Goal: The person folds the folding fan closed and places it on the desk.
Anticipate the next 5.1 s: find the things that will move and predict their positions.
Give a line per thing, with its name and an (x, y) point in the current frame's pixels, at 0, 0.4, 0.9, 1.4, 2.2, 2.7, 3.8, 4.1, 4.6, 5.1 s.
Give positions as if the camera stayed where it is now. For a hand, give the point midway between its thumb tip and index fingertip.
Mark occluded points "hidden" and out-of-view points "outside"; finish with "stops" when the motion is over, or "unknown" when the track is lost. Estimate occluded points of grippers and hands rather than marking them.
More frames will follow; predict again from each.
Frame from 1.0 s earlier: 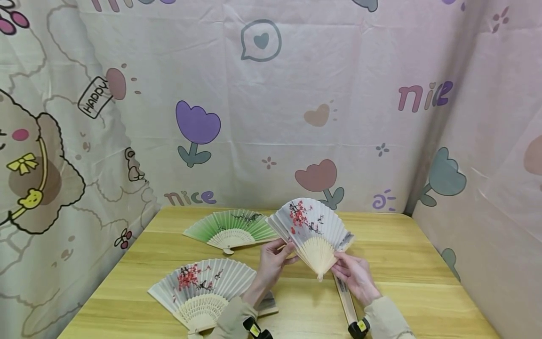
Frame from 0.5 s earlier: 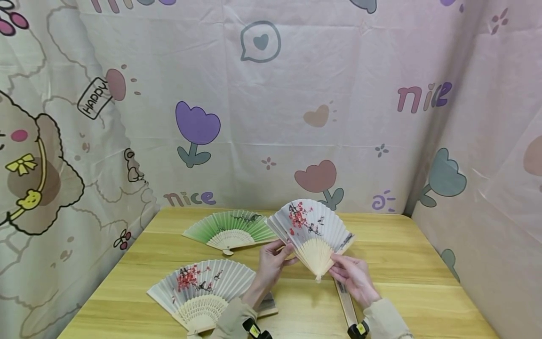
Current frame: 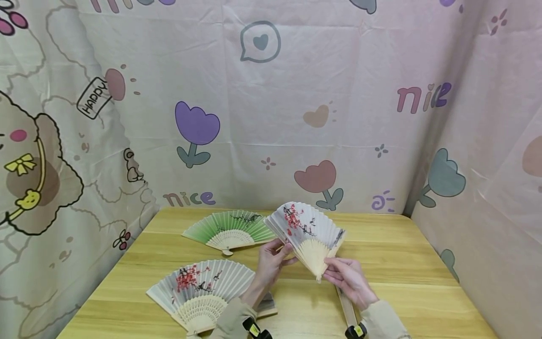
white folding fan with red blossoms: (308, 237) (307, 239) (307, 241) (309, 243) (309, 243) (309, 245) (309, 247) (308, 248) stops
right hand: (320, 263) (318, 263) (318, 264) (319, 265) (319, 265) (318, 266) (316, 269) (313, 268) (314, 272) (309, 273)

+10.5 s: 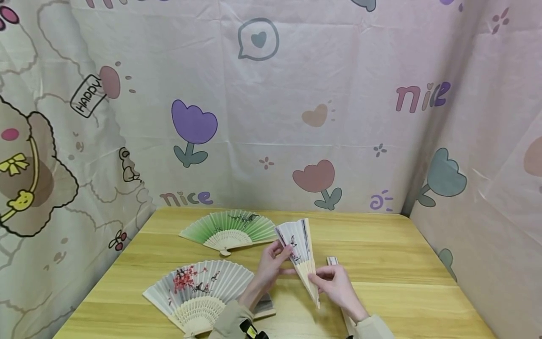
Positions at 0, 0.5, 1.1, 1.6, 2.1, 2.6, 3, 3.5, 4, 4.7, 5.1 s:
right hand: (304, 280) (301, 288) (301, 296) (302, 299) stops

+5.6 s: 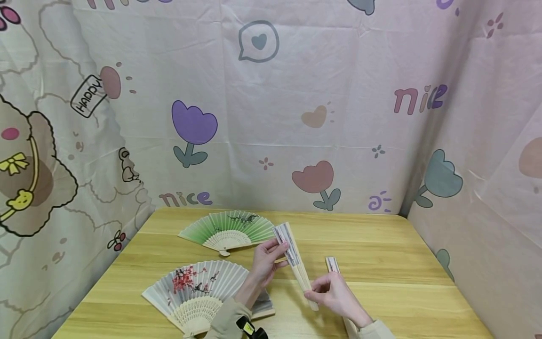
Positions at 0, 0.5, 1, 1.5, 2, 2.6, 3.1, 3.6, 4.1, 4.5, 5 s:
white folding fan with red blossoms: (298, 264) (298, 265) (300, 271) (309, 278) (317, 283) (321, 288) (323, 291) (322, 296) (323, 297) stops
left hand: (282, 245) (282, 247) (288, 249) (295, 252) (304, 249) (307, 255) (308, 258) (309, 265) (310, 268) stops
right hand: (302, 302) (302, 303) (303, 299) (313, 305) (319, 307) (324, 311) (325, 315) (325, 316) (326, 318) stops

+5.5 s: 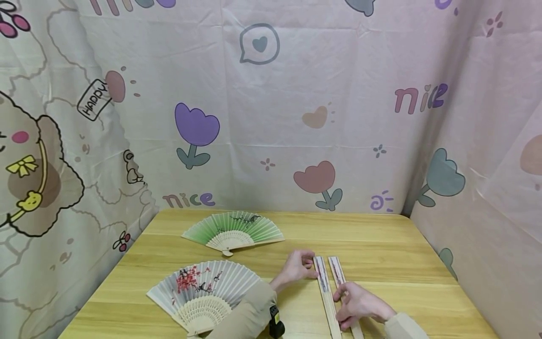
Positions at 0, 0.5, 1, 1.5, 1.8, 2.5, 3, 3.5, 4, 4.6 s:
left hand: (312, 269) (310, 264) (302, 251) (264, 243) (226, 250) (163, 276) (158, 283) (154, 288) (155, 290) (157, 292)
right hand: (333, 317) (331, 310) (320, 286) (293, 277) (269, 288) (256, 292) (259, 295) (260, 297) stops

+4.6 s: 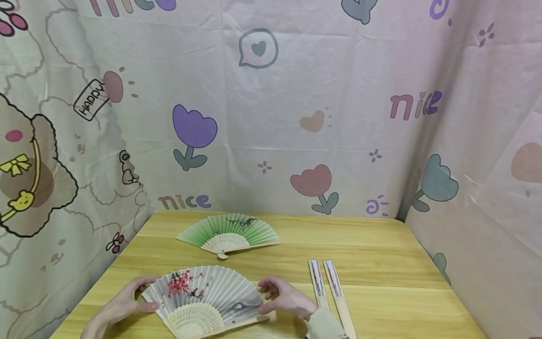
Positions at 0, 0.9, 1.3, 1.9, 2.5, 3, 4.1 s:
white folding fan with red blossoms: (202, 301) (202, 303) (202, 298) (201, 286) (208, 264) (225, 248) (272, 235)
left hand: (150, 295) (149, 294) (148, 290) (136, 281) (138, 272) (152, 266) (208, 258)
right hand: (253, 303) (253, 304) (252, 303) (254, 295) (256, 292) (271, 273) (277, 266)

